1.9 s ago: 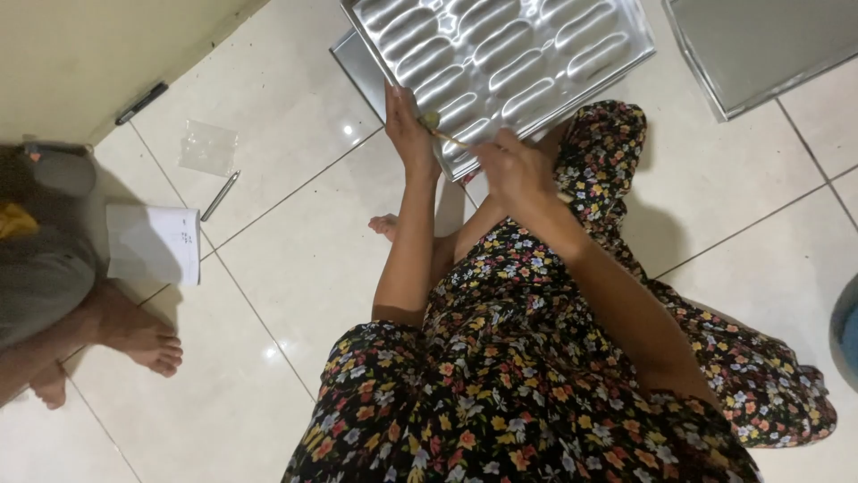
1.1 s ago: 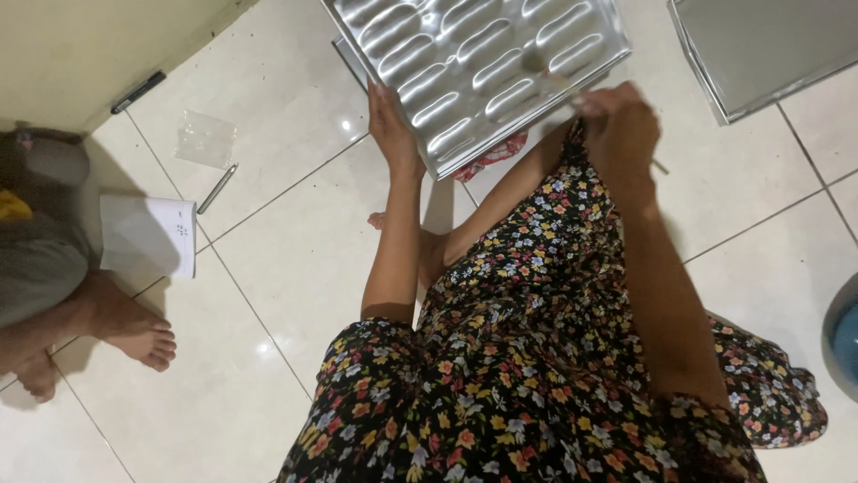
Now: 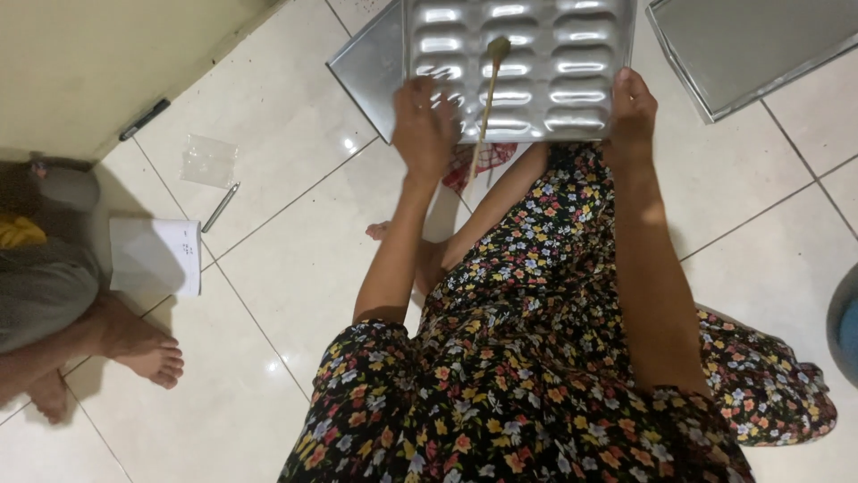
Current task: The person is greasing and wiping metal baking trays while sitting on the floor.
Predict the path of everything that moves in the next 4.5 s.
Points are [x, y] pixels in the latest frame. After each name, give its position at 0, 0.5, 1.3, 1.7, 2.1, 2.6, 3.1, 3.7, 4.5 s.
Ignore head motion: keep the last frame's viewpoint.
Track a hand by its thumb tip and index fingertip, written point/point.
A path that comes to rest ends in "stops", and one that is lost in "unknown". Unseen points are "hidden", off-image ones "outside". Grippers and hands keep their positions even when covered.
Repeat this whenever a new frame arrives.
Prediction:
metal baking tray with oval molds: [519, 51] [505, 49] [491, 63] [504, 50] [485, 75] [504, 58] [512, 57] [557, 52] [571, 64]
wooden-handled pastry brush: [485, 114] [517, 126] [535, 111] [553, 125] [541, 54] [557, 127] [565, 129] [529, 149] [464, 160]
left hand: [444, 97]/[435, 82] [529, 129]/[508, 119] [534, 122]/[540, 95] [540, 153]/[555, 120] [530, 78]/[540, 51] [533, 154]/[559, 127] [539, 158]/[563, 128] [529, 163]/[544, 155] [491, 164]/[511, 158]
right hand: [624, 75]/[604, 67] [604, 83]/[584, 82] [596, 104]/[576, 122] [611, 80]/[589, 89] [590, 103]/[567, 115] [617, 76]/[612, 59] [624, 80]/[616, 64] [680, 69]/[675, 62] [699, 92]/[678, 91]

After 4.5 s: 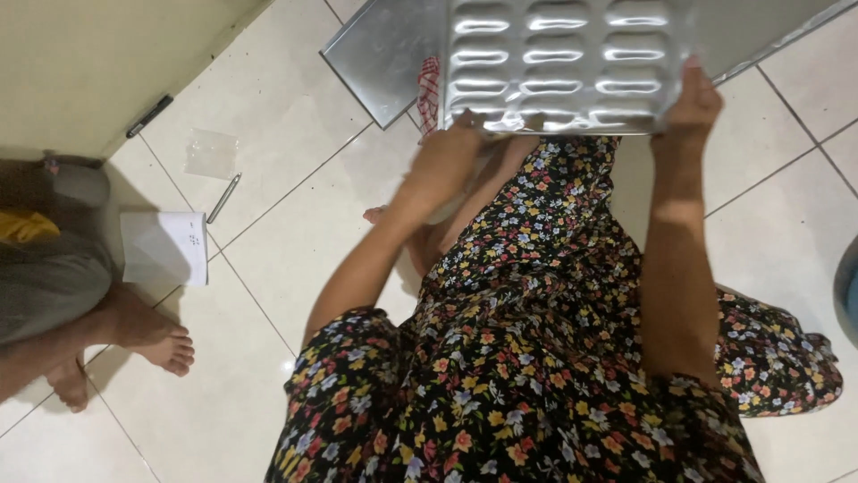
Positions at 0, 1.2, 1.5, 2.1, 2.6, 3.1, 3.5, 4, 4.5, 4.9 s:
metal baking tray with oval molds: [560, 40] [497, 60] [547, 48] [546, 49] [532, 46] [515, 54] [558, 42] [497, 61] [501, 60] [536, 49]
wooden-handled pastry brush: [452, 145] [540, 138] [446, 120] [445, 109] [518, 117] [505, 119] [436, 106] [522, 93] [521, 91] [443, 56]
left hand: [479, 148]/[501, 141] [520, 147]/[545, 132] [446, 152]/[468, 128] [446, 131]/[457, 114] [531, 141]/[531, 123] [535, 138]/[524, 134] [446, 129]/[452, 110] [511, 111]/[522, 88] [496, 132]/[525, 89] [441, 73]/[440, 60]
right hand: [694, 63]/[673, 63] [631, 57]/[607, 56] [675, 58]/[657, 72] [675, 61]/[648, 73] [660, 59]/[635, 57] [645, 61]/[630, 55] [687, 63]/[662, 63] [622, 70]/[612, 65] [625, 68]/[618, 57] [668, 62]/[643, 71]

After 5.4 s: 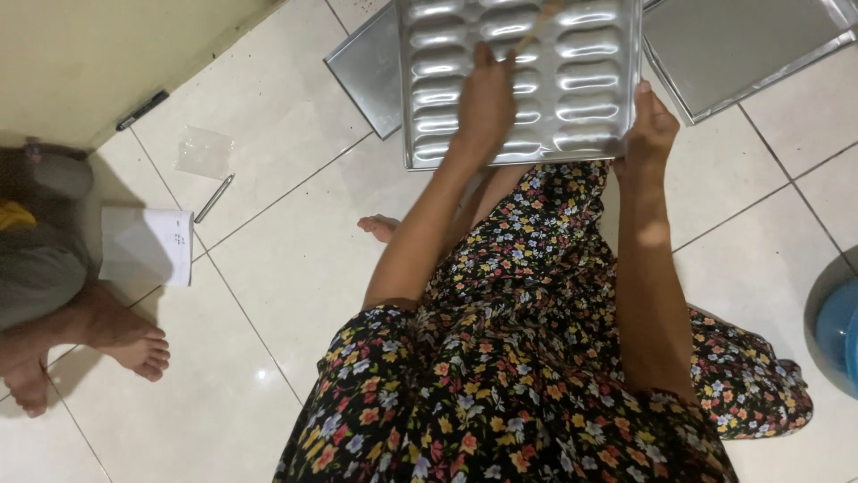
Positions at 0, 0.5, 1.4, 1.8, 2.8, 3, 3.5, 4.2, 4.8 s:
metal baking tray with oval molds: [517, 71] [468, 90] [511, 71] [478, 79] [514, 51] [520, 58] [493, 70] [513, 60] [485, 81]
wooden-handled pastry brush: [515, 52] [538, 32] [417, 44] [542, 38] [591, 130] [593, 153] [581, 72] [558, 119] [559, 28]
left hand: [493, 83]/[510, 45] [527, 58]/[535, 43] [422, 60]/[421, 53] [528, 75]/[536, 35] [586, 147]/[587, 126] [581, 175]/[583, 165] [577, 109]/[577, 99] [547, 136]/[555, 127] [550, 54]/[558, 56]
right hand: [644, 89]/[625, 87] [591, 89]/[581, 76] [632, 89]/[623, 73] [599, 95]/[583, 86] [643, 77]/[621, 93] [649, 74]/[628, 78] [630, 82]/[612, 81] [638, 82]/[624, 75] [612, 93]/[600, 73]

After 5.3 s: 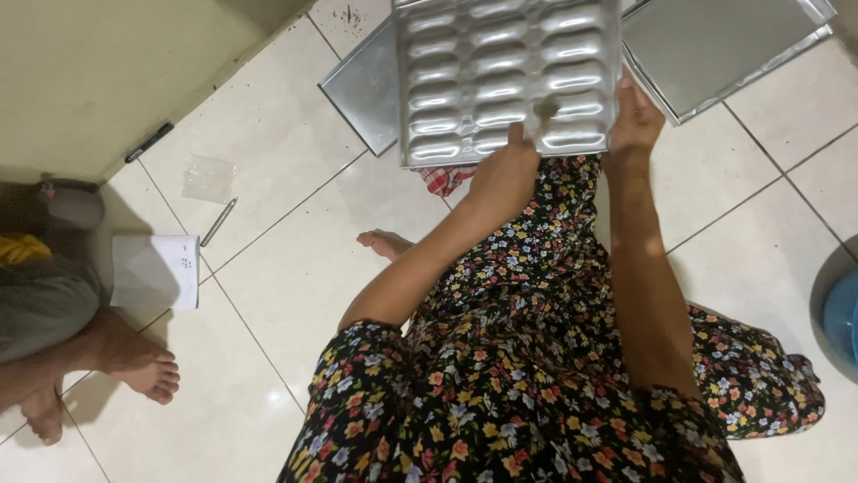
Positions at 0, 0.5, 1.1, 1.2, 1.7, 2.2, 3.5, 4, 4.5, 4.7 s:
metal baking tray with oval molds: [505, 75] [484, 91] [507, 77] [513, 71] [493, 86] [511, 86] [509, 83] [509, 74] [518, 85] [499, 94]
wooden-handled pastry brush: [526, 141] [498, 56] [505, 138] [507, 157] [480, 32] [494, 150] [458, 135] [454, 85] [450, 130] [434, 71]
left hand: [507, 169]/[534, 115] [507, 70]/[498, 58] [501, 159]/[510, 151] [494, 176]/[503, 169] [478, 59]/[479, 50] [487, 170]/[494, 164] [454, 159]/[453, 140] [449, 102]/[447, 105] [449, 150]/[452, 136] [423, 89]/[428, 80]
right hand: [626, 82]/[621, 67] [611, 94]/[603, 76] [625, 91]/[620, 77] [633, 87]/[629, 74] [616, 96]/[608, 81] [632, 91]/[624, 76] [636, 88]/[626, 69] [635, 86]/[628, 70] [647, 90]/[636, 74] [622, 102]/[615, 81]

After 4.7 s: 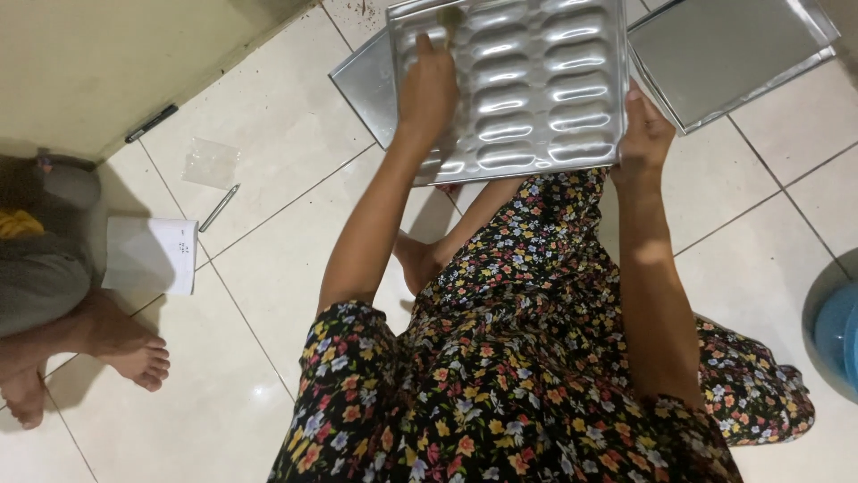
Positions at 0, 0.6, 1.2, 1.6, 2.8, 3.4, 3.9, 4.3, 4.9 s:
metal baking tray with oval molds: [509, 83] [545, 70] [537, 85] [560, 73] [332, 11] [321, 54] [309, 61] [380, 173] [380, 173]
wooden-handled pastry brush: [444, 56] [473, 166] [437, 83] [442, 168] [388, 145] [342, 154] [337, 145] [321, 133] [380, 110]
red and white checkered cloth: [449, 190] [449, 190] [449, 190] [449, 190] [449, 190] [261, 25] [253, 28] [223, 7] [549, 184]
left hand: [432, 75]/[437, 66] [490, 176]/[487, 169] [433, 97]/[436, 63] [440, 189]/[447, 183] [429, 152]/[393, 128] [374, 146]/[345, 125] [374, 142]/[347, 123] [366, 134]/[339, 121] [380, 123]/[414, 115]
right hand: [633, 97]/[627, 77] [662, 95]/[658, 79] [657, 110]/[651, 89] [678, 101]/[673, 79] [456, 8]/outside [424, 36]/[421, 56] [412, 51]/[408, 43] [362, 128]/[361, 71] [573, 164]/[601, 149]

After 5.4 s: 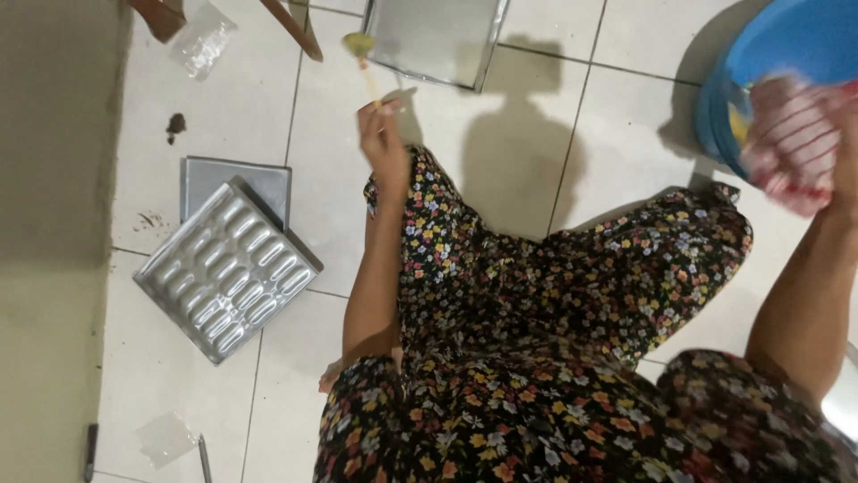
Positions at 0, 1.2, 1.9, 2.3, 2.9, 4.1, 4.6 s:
wooden-handled pastry brush: [375, 97] [552, 20] [640, 52] [665, 83] [842, 143] [832, 146] [832, 146]
red and white checkered cloth: [794, 141] [780, 146] [780, 146] [780, 146] [780, 146] [584, 113] [549, 135]
flat rectangular metal baking tray: [436, 20] [502, 44] [570, 70] [532, 113] [531, 134] [584, 171] [565, 145]
left hand: [389, 111]/[399, 107] [441, 45]/[430, 21] [504, 71]/[502, 50] [471, 132]/[468, 121] [475, 163]/[463, 147] [531, 183]/[525, 165] [499, 172]/[488, 155]
right hand: [840, 106]/[813, 104] [551, 59]/[548, 45] [631, 100]/[634, 80] [646, 99]/[649, 103] [829, 145]/[846, 117] [585, 99]/[583, 87] [510, 159]/[501, 147]

